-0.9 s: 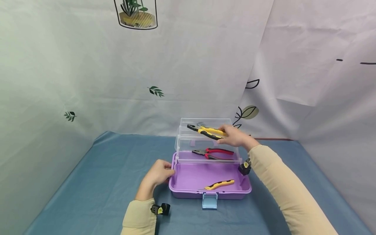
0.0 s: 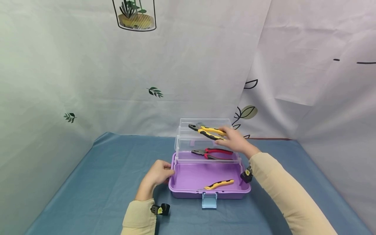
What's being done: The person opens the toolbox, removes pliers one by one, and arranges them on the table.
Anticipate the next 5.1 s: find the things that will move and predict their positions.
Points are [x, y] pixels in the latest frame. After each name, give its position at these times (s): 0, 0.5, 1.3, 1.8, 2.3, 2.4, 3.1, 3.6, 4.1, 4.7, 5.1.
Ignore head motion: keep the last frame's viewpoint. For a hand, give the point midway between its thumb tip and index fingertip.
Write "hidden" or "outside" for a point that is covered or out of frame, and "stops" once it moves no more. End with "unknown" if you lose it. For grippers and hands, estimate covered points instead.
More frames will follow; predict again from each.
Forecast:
yellow and black pliers: [207, 132] [210, 132] [218, 131] [222, 132] [227, 132] [227, 131] [232, 136] [237, 139] [242, 142] [247, 143] [252, 145]
right hand: [214, 136] [218, 136] [226, 137] [232, 137] [236, 139] [237, 140] [242, 145] [247, 149] [250, 153] [256, 154] [261, 156]

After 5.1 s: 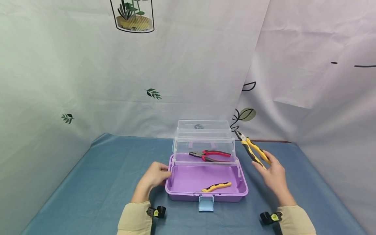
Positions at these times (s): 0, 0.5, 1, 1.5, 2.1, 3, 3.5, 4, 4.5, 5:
yellow and black pliers: [250, 147] [254, 148] [255, 150] [255, 153] [256, 156] [257, 160] [256, 163] stops
right hand: [258, 158] [263, 159] [266, 162] [267, 165] [268, 167] [268, 170] [268, 172] [267, 173] [265, 176] [264, 178]

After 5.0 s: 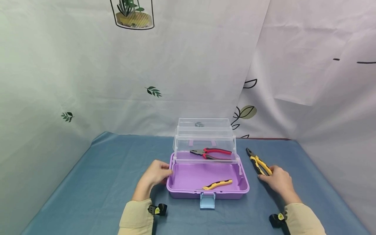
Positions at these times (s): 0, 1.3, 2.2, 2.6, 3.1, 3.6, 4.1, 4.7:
yellow and black pliers: [258, 163] [255, 165] [254, 173] stops
right hand: [265, 175] [263, 176] [256, 162] [251, 155] [243, 153] [235, 153] [227, 152] [219, 152]

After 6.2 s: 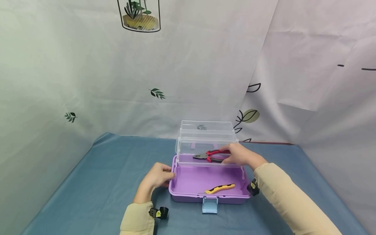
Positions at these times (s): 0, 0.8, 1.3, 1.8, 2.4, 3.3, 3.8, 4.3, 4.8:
red and black pliers: [213, 156] [214, 156] [214, 156] [214, 156] [215, 154] [224, 154] [229, 155] [235, 156] [241, 158]
right hand: [219, 158] [220, 159] [221, 160] [220, 159] [222, 158] [231, 159] [236, 162] [242, 164] [249, 165]

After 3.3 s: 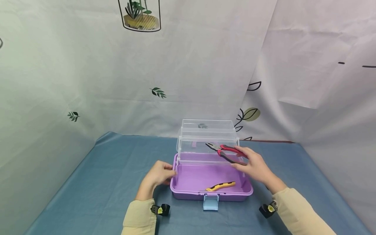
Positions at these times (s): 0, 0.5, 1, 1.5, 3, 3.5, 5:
red and black pliers: [225, 152] [230, 153] [236, 154] [242, 156] [264, 159] [270, 158] [276, 161]
right hand: [232, 157] [237, 160] [243, 162] [249, 164] [271, 167] [275, 167] [282, 169]

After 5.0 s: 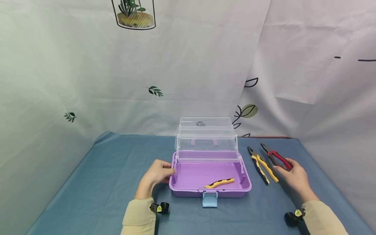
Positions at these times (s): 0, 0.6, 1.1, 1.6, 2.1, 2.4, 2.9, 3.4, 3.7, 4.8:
right hand: [281, 165] [280, 164] [279, 164] [279, 167] [278, 166] [279, 167] [278, 167] [278, 165] [277, 164] [263, 160]

